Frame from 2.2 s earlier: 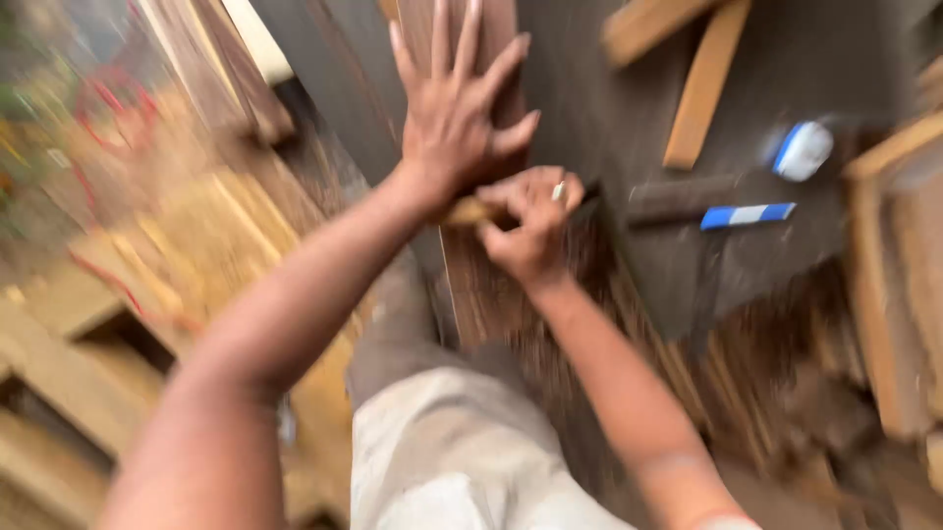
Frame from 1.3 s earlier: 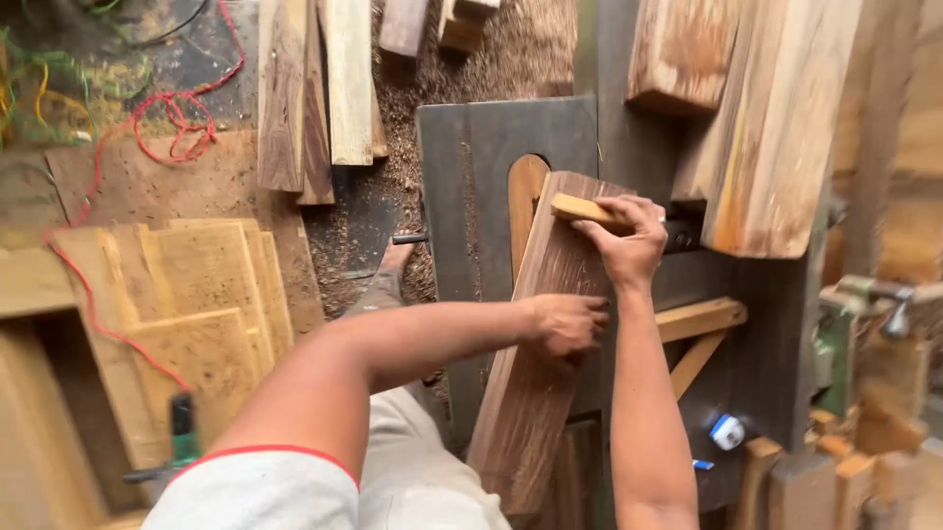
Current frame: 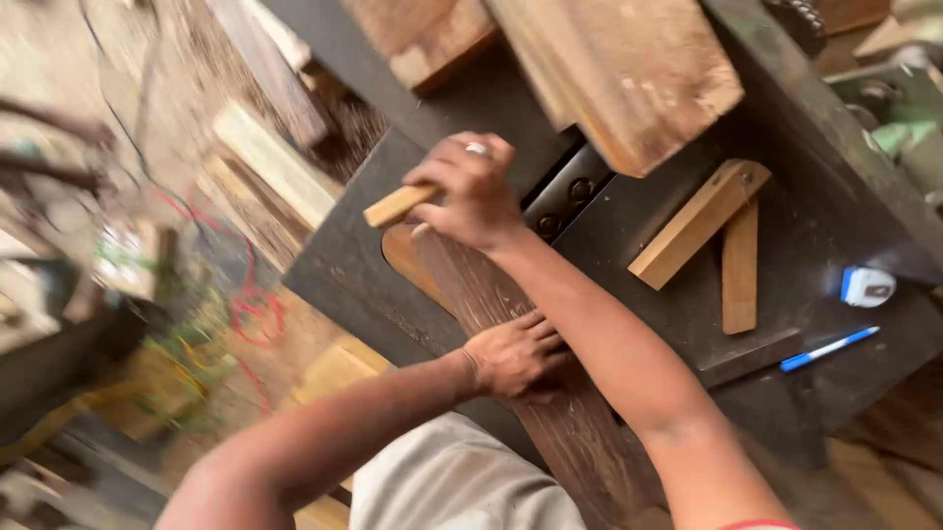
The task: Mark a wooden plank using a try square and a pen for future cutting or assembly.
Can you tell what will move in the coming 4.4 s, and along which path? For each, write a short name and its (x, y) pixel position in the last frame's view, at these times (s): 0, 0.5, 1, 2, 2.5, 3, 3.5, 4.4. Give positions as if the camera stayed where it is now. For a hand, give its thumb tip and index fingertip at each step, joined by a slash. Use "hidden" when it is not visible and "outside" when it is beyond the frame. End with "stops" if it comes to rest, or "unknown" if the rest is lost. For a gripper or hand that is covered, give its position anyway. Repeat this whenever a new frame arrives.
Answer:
dark brown wooden plank: (538, 368) (535, 365) (539, 399) (570, 403) (609, 468) (571, 396) (583, 407) (574, 402)
small notched wooden push stick: (410, 200) (628, 296) (645, 302) stops
blue and white pen: (828, 349) (828, 349) (828, 332) (771, 396) (744, 510) (662, 519) outside (715, 529)
try square with dark metal blade: (781, 361) (781, 361) (781, 361) (799, 378) (812, 489) (661, 444) (666, 455) (659, 444)
left hand: (553, 406)/(579, 354) (509, 393)/(587, 342) (484, 408)/(570, 355) (515, 382)/(556, 354) (691, 472)/(690, 394) (623, 398)/(612, 353) (624, 400)/(643, 366) (618, 389)/(635, 352)
right hand: (421, 210)/(427, 188) (620, 307)/(637, 300) (818, 351)/(826, 319) (735, 396)/(767, 386) (689, 481)/(704, 473) (628, 482)/(617, 471) outside/(708, 492) (688, 480)/(683, 443)

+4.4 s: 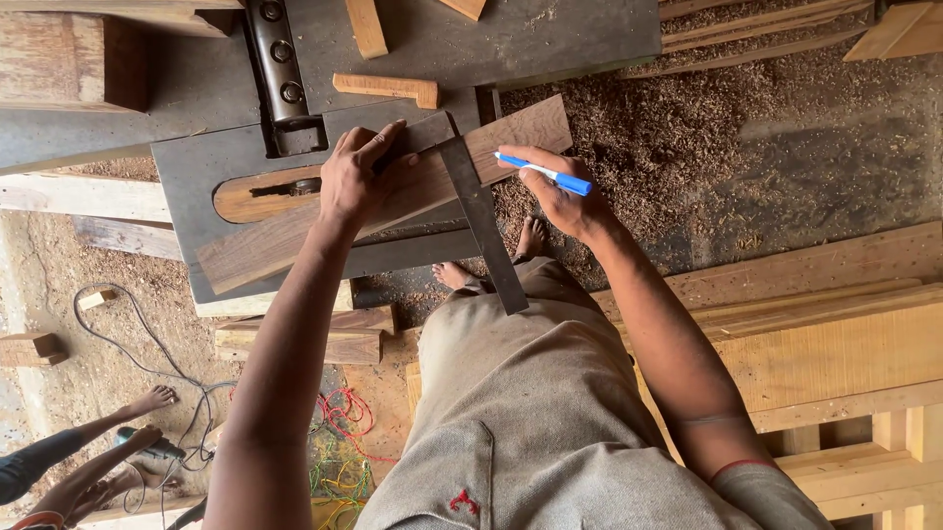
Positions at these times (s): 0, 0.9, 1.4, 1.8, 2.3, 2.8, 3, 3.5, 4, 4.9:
dark brown wooden plank: (390, 196) (381, 197) (371, 202) (372, 214) (372, 214) (348, 232) (351, 225) (353, 218) (358, 210) (384, 198)
blue and white pen: (545, 172) (515, 192) (530, 233) (540, 265) (599, 255) (462, 223) (352, 200) (220, 233) (205, 219) (421, 275)
try square with dark metal blade: (457, 159) (453, 155) (442, 153) (444, 117) (373, 163) (280, 231) (284, 227) (292, 234) (287, 237) (237, 284)
left hand: (415, 159)/(399, 121) (412, 158)/(396, 124) (402, 159)/(382, 126) (484, 106)/(460, 75) (490, 113)/(447, 109) (350, 145)/(342, 166) (345, 135)/(341, 159) (321, 133)/(330, 155) (320, 143)/(331, 163) (318, 192)/(313, 163)
right hand: (522, 168)/(505, 149) (496, 178)/(482, 167) (513, 233)/(501, 219) (520, 268)/(506, 270) (575, 248)/(568, 230) (445, 223)/(434, 201) (330, 189)/(322, 189) (234, 242)/(244, 241) (229, 234)/(244, 229) (388, 248)/(392, 233)

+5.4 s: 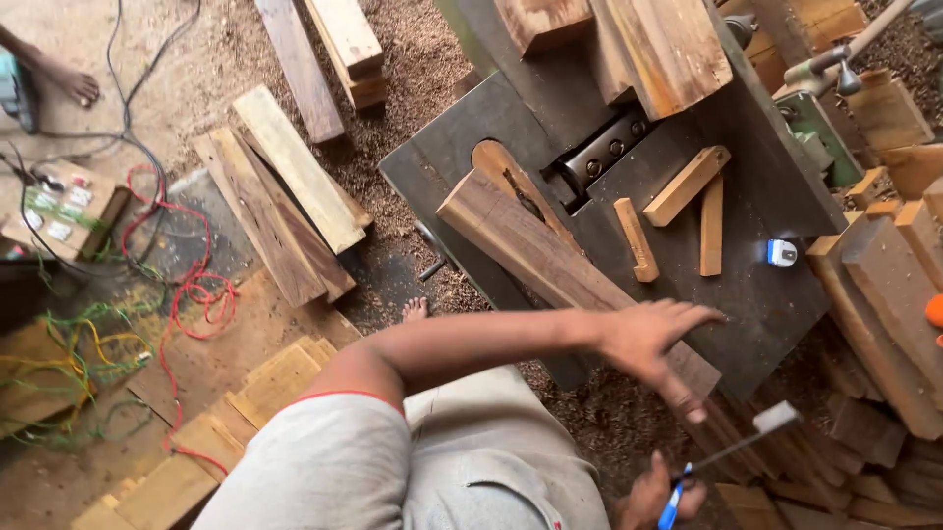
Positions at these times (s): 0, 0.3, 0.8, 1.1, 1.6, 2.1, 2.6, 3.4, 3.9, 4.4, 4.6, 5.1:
dark brown wooden plank: (575, 283) (575, 283) (575, 283) (564, 269) (563, 265) (562, 265) (561, 264) (569, 288) (572, 299) (596, 290) (598, 312) (573, 308)
blue and white pen: (673, 501) (647, 479) (653, 402) (681, 353) (563, 199) (527, 165) (538, 137) (617, 404) outside outside outside (562, 425)
try square with dark metal blade: (748, 436) (727, 433) (537, 212) (512, 210) (507, 207) (501, 215) (510, 206) (687, 312) (670, 478) (655, 504) (647, 463) (604, 338)
left hand: (692, 426)/(726, 319) (740, 459)/(790, 415) (640, 249)/(609, 239) (603, 241)/(574, 239) (592, 230)/(576, 235) (578, 233)/(566, 238) (584, 233)/(574, 238) (745, 332)/(723, 326) (550, 314)/(587, 278) (577, 328)/(602, 276) (599, 347)/(586, 305) (591, 299)/(589, 272)
right hand: (656, 454)/(670, 466) (625, 427)/(640, 437) (628, 364)/(631, 362) (658, 323)/(650, 305) (527, 196)/(521, 196) (495, 182)/(500, 187) (510, 155)/(516, 162) (593, 369)/(625, 347) (605, 491)/(617, 511) (597, 510)/outside (588, 486)/(603, 511) (552, 387)/(572, 409)

